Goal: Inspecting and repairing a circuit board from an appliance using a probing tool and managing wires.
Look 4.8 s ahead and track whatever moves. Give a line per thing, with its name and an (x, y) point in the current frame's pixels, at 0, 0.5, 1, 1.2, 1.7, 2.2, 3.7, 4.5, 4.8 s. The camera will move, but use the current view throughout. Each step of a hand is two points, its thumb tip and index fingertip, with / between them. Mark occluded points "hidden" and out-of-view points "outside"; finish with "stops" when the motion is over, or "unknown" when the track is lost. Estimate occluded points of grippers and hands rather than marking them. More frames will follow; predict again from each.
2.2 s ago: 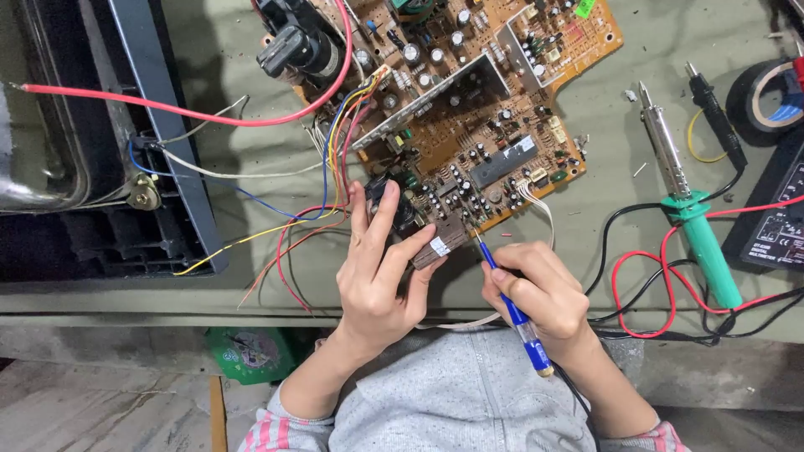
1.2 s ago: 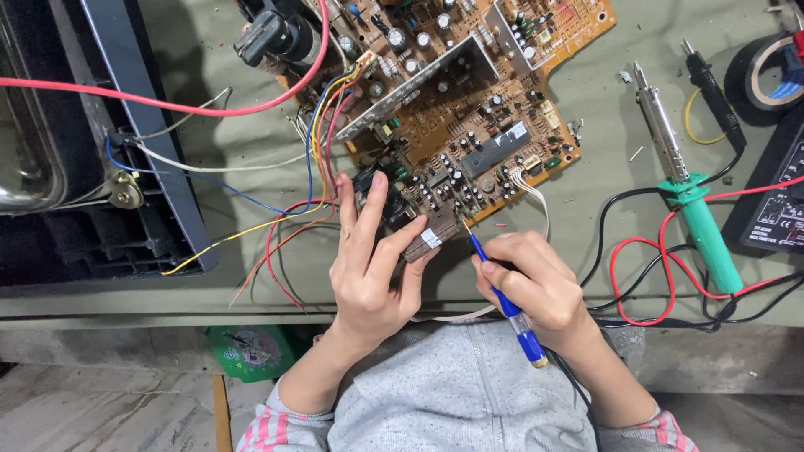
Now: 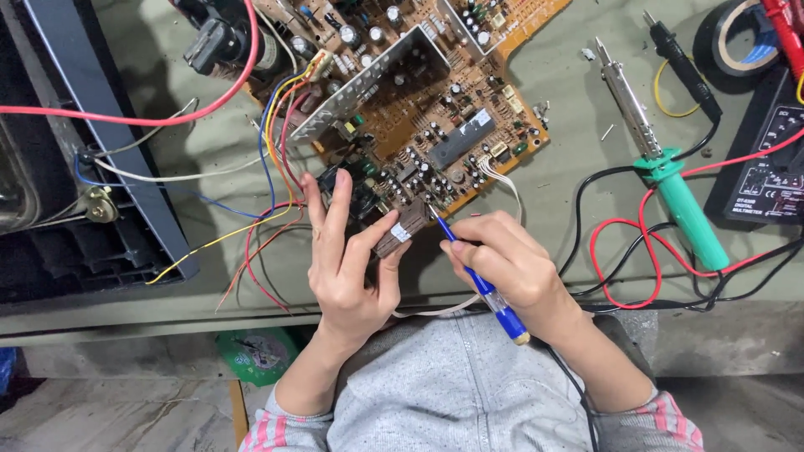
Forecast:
blue tester screwdriver: (481, 279) (492, 284) (495, 278) (491, 273) (506, 276) (516, 288) (500, 311) (474, 316) (475, 313)
left hand: (408, 235)/(396, 214) (406, 236)/(395, 215) (409, 237)/(398, 216) (412, 237)/(400, 216) (415, 237)/(404, 215) (424, 247)/(400, 220) (341, 286)/(341, 282) (387, 264)/(376, 254) (388, 263)/(377, 253)
right hand: (451, 243)/(456, 252) (451, 254)/(455, 257) (454, 241)/(462, 250) (453, 238)/(459, 249) (462, 246)/(466, 252) (467, 256)/(478, 265) (453, 271)/(472, 273) (441, 273)/(450, 285) (446, 269)/(454, 284)

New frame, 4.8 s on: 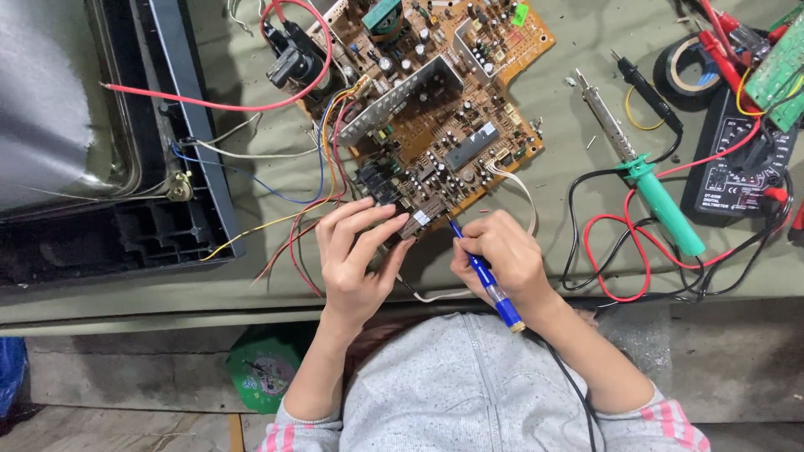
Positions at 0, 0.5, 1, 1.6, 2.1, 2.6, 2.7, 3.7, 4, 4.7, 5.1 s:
blue tester screwdriver: (484, 274) (487, 280) (485, 280) (480, 282) (479, 282) (473, 288) stops
right hand: (459, 235)/(466, 250) (458, 245)/(464, 257) (458, 242)/(464, 257) (451, 248)/(459, 261) (450, 246)/(460, 260) (443, 254)/(452, 264) stops

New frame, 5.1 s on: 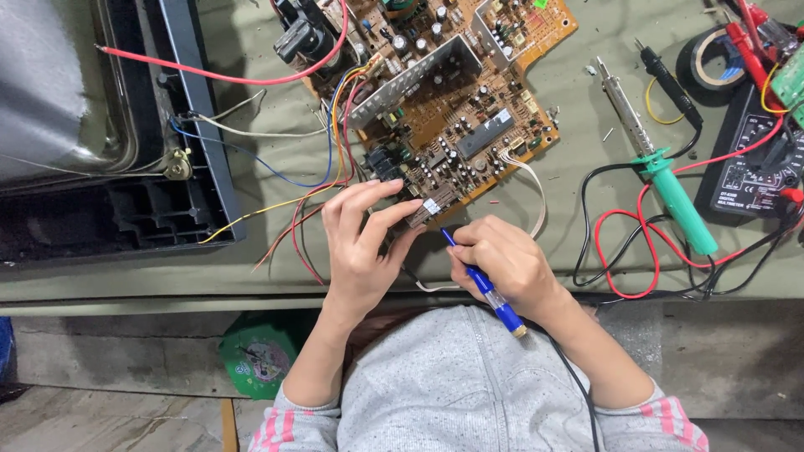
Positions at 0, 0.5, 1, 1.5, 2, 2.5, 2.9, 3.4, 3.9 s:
blue tester screwdriver: (481, 280) (479, 280) (483, 282) (482, 283) (527, 264) (525, 252) (508, 197) (461, 161) (438, 172)
left hand: (425, 221)/(417, 202) (425, 219)/(418, 202) (425, 223)/(418, 203) (421, 223)/(419, 204) (385, 226)/(382, 210) (327, 218)/(343, 213) (307, 208)/(331, 208) (338, 202)/(349, 199) (339, 201)/(349, 197)
right hand: (452, 248)/(464, 257) (450, 249)/(461, 258) (453, 250)/(464, 261) (452, 251)/(464, 262) (490, 229)/(501, 231) (484, 228)/(500, 228) (476, 190)/(472, 177) (405, 161)/(417, 157) (394, 173)/(406, 173)

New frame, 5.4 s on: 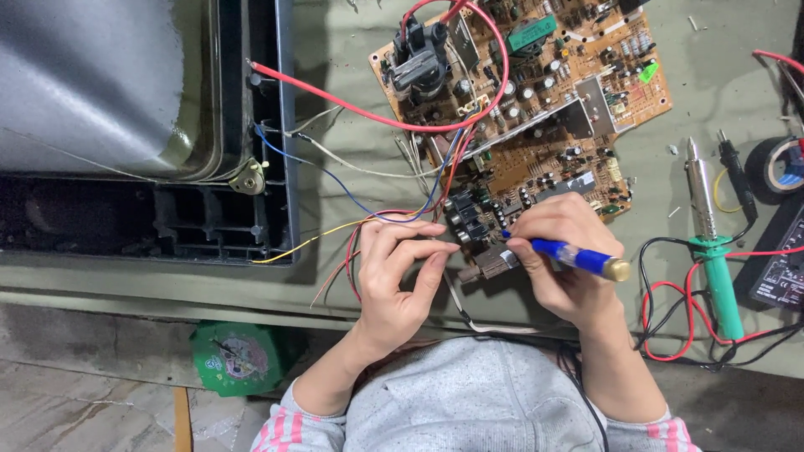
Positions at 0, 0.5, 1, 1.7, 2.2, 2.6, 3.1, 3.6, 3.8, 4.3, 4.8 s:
blue tester screwdriver: (560, 251) (584, 248) (570, 241) (561, 234) (560, 241) (561, 242) (561, 251) (557, 246) stops
left hand: (444, 252)/(453, 249) (449, 253)/(456, 250) (485, 271)/(489, 257) (481, 269)/(486, 254) (476, 264)/(482, 255) (477, 266)/(481, 255) (471, 262)/(480, 253) stops
right hand: (508, 236)/(512, 240) (529, 238)/(527, 235) (515, 234)/(520, 236) (509, 226)/(515, 231) (511, 229)/(512, 230) (512, 231)/(516, 231) (509, 237)/(513, 233) (505, 233)/(509, 232) (504, 233)/(508, 234) (512, 231)/(517, 232) (513, 232)/(517, 232)

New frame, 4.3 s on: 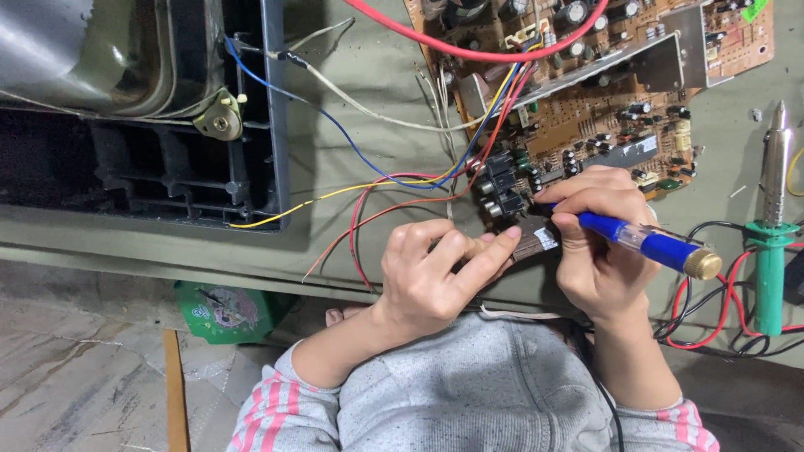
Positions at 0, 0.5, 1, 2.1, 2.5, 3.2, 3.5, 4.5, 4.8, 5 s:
blue tester screwdriver: (624, 234) (625, 235) (626, 235) (635, 238) (626, 237) (616, 229) (678, 242) (636, 243) stops
left hand: (502, 236)/(516, 233) (502, 237)/(516, 232) (504, 238)/(518, 235) (498, 234)/(524, 231) (506, 255)/(524, 232) (505, 239)/(526, 234) (516, 254)/(512, 230) (516, 251)/(518, 218) stops
right hand: (563, 212)/(566, 213) (566, 214)/(568, 212) (567, 215)/(568, 214) (566, 209)/(564, 214) (557, 210)/(561, 214) (566, 197)/(556, 218) (593, 216)/(596, 215) (568, 204)/(566, 221) stops

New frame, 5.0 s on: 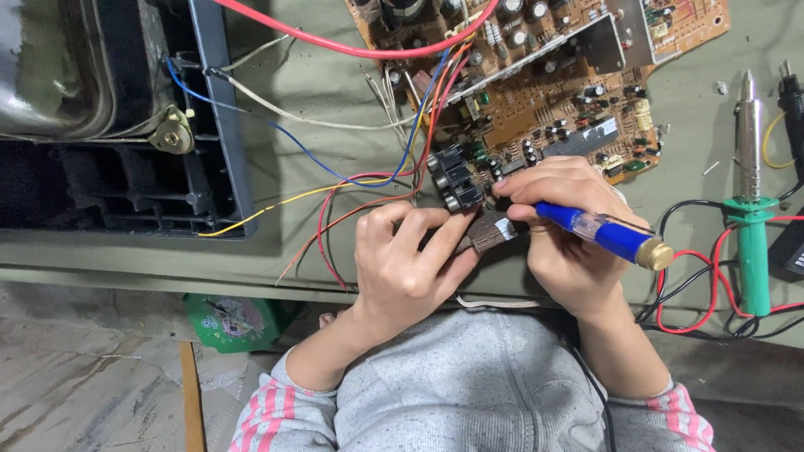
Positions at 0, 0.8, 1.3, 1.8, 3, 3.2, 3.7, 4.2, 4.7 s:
blue tester screwdriver: (582, 223) (581, 227) (604, 227) (577, 232) (583, 239) (614, 237) (610, 222) (598, 222) (583, 225)
left hand: (473, 238)/(467, 212) (474, 237)/(472, 212) (495, 265)/(457, 209) (504, 246)/(453, 168) (491, 239)/(456, 169) (496, 243)/(458, 168) (507, 239)/(454, 152) (501, 231)/(455, 150) (492, 235)/(450, 158)
right hand: (517, 190)/(516, 206) (517, 194)/(515, 195) (551, 192)/(567, 196) (528, 198)/(552, 204) (533, 202)/(553, 203) (555, 200)/(576, 206) (585, 222)/(575, 197) (556, 217)/(578, 197) (542, 211)/(557, 195)

